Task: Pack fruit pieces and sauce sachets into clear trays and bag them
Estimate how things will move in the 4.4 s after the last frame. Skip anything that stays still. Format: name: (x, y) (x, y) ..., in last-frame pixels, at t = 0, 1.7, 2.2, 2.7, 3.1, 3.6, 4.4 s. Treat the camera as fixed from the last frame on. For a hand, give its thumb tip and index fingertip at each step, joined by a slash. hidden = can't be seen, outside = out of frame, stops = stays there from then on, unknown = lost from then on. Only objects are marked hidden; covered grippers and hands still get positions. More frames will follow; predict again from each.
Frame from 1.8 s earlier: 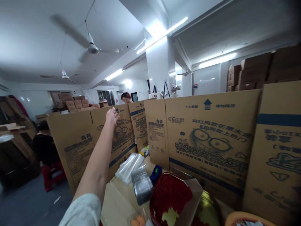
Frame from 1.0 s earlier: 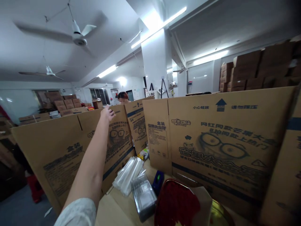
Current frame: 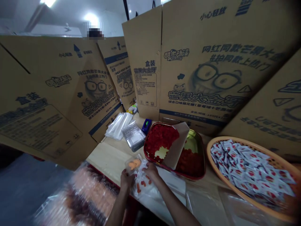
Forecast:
clear tray filled with fruit and sachets: (139, 176) outside hidden hidden hidden hidden hidden
clear plastic bag: hidden (164, 191) (172, 225) outside outside outside outside
right hand: (143, 170)/(144, 169) outside outside outside outside outside outside

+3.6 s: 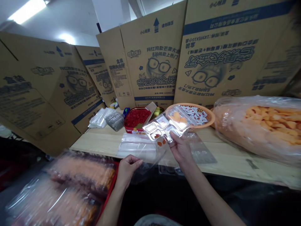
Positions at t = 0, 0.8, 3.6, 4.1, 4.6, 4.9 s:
clear tray filled with fruit and sachets: (167, 126) (153, 146) (21, 212) hidden hidden hidden
clear plastic bag: (147, 164) (145, 189) (23, 214) hidden hidden hidden
left hand: (142, 160)/(139, 163) (140, 159)/(142, 158) outside unknown
right hand: (171, 133)/(175, 125) (158, 146)/(155, 140) unknown

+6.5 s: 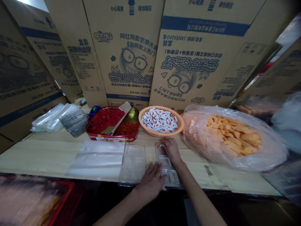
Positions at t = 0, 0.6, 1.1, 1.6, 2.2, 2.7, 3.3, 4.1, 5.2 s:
left hand: (167, 190)/(166, 176) (166, 191)/(167, 178) (166, 191)/(167, 180) (160, 188)/(165, 181) (164, 148)/(166, 144) (168, 149)/(169, 148) (167, 147)/(168, 148) (168, 146)/(169, 144) (167, 159)/(162, 149)
right hand: (163, 144)/(162, 142) (162, 144)/(161, 143) (161, 145)/(160, 143) (161, 144)/(160, 144) (173, 157)/(172, 153) (169, 169)/(167, 163) (170, 169)/(167, 165) (173, 163)/(177, 156) (228, 148)/(222, 142)

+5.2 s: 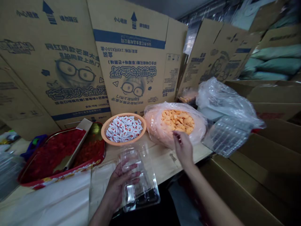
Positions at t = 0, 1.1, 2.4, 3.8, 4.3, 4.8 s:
clear compartment tray: (138, 178) (141, 182) (120, 181) (57, 217) (54, 220) (63, 212)
orange mango slice: hidden (133, 160) (105, 163) (47, 196) (43, 199) (44, 199)
orange mango slice: hidden hidden (115, 147) (58, 187) (54, 189) (56, 189)
small red-orange fruit pieces: hidden hidden hidden hidden (87, 154) (71, 213)
left hand: (132, 172)/(129, 161) (135, 179)/(133, 161) (107, 184)/(104, 168) outside/(49, 202) outside/(44, 204) outside/(47, 204)
right hand: (174, 137)/(171, 134) (129, 145)/(129, 145) (117, 147)/(122, 144) (94, 157)/(91, 154) (85, 154)/(87, 151) (64, 206)/(77, 198)

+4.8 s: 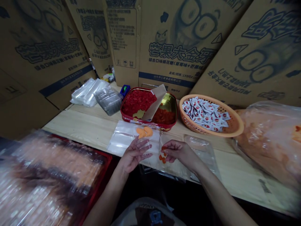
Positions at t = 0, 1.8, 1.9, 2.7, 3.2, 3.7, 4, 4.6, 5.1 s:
clear compartment tray: (151, 149) (131, 146) (130, 145) (128, 143) (134, 149) (161, 161) (166, 161) (179, 158) (177, 159)
orange mango slice: (141, 132) (120, 131) (119, 130) (116, 130) (123, 133) (152, 139) (157, 139) (167, 135) (167, 138)
orange mango slice: (148, 131) (127, 128) (126, 128) (123, 127) (131, 131) (160, 138) (166, 139) (171, 139) (176, 138)
small red-orange fruit pieces: (163, 156) (144, 151) (143, 150) (140, 147) (147, 155) (174, 176) (180, 177) (195, 176) (192, 178)
small red fruit piece: hidden hidden (164, 106) (133, 136) (141, 160) (166, 177) (172, 178) (186, 176) (183, 179)
white and red sauce sachet: hidden hidden hidden hidden hidden hidden (201, 111) (169, 149) (166, 153)
left hand: (144, 152)/(141, 136) (122, 144)/(120, 135) (121, 143)/(119, 135) (120, 143)/(117, 134) (124, 146)/(123, 138) (150, 158)/(149, 143) (157, 160)/(156, 142) (170, 164)/(168, 140) (166, 165)/(163, 142)
right hand: (163, 149)/(164, 149) (167, 112)/(166, 113) (161, 107)/(160, 107) (134, 134)/(133, 137) (178, 111)/(177, 110) (192, 115)/(189, 116) (199, 111)/(197, 110) (175, 140)/(171, 141) (202, 121)/(199, 122)

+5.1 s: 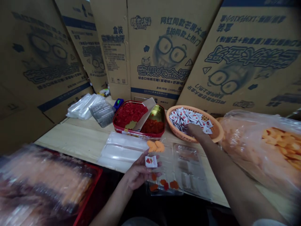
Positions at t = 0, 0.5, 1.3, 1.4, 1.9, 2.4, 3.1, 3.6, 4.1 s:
clear compartment tray: (161, 166) (158, 167) (130, 167) (130, 167) (132, 165) (136, 175) (159, 172) (174, 174) (157, 182)
clear plastic tray lid: hidden hidden (160, 167) (160, 167) (165, 165) (140, 170) (160, 171) (174, 173) (156, 179)
orange mango slice: (152, 146) (150, 147) (124, 150) (124, 150) (126, 148) (137, 148) (156, 147) (178, 151) (155, 153)
orange mango slice: (160, 146) (157, 146) (131, 149) (131, 149) (132, 147) (144, 149) (165, 150) (186, 157) (165, 157)
small red-orange fruit pieces: (174, 185) (172, 182) (141, 178) (141, 177) (142, 177) (150, 188) (167, 192) (180, 198) (166, 211)
small red fruit piece: (166, 186) (164, 183) (135, 181) (134, 180) (135, 179) (142, 189) (159, 188) (171, 190) (155, 208)
white and red sauce sachet: (151, 161) (149, 160) (123, 162) (123, 162) (124, 161) (131, 166) (152, 160) (169, 162) (149, 172)
white and red sauce sachet: hidden (162, 158) (135, 160) (135, 159) (136, 158) (147, 161) (167, 167) (183, 174) (165, 178)
left hand: (150, 172)/(150, 151) (150, 171)/(149, 151) (122, 172)/(122, 152) (122, 170)/(122, 151) (122, 170)/(123, 151) (125, 168)/(131, 153) (137, 154)/(137, 147) (131, 148)/(132, 146) unknown
right hand: (187, 129)/(185, 130) (166, 160)/(160, 154) (156, 144)/(158, 143) (156, 142)/(159, 144) (160, 131)/(163, 140) (125, 135)/(130, 135) (166, 162)/(164, 158) (183, 166)/(181, 163) (165, 170)/(163, 164)

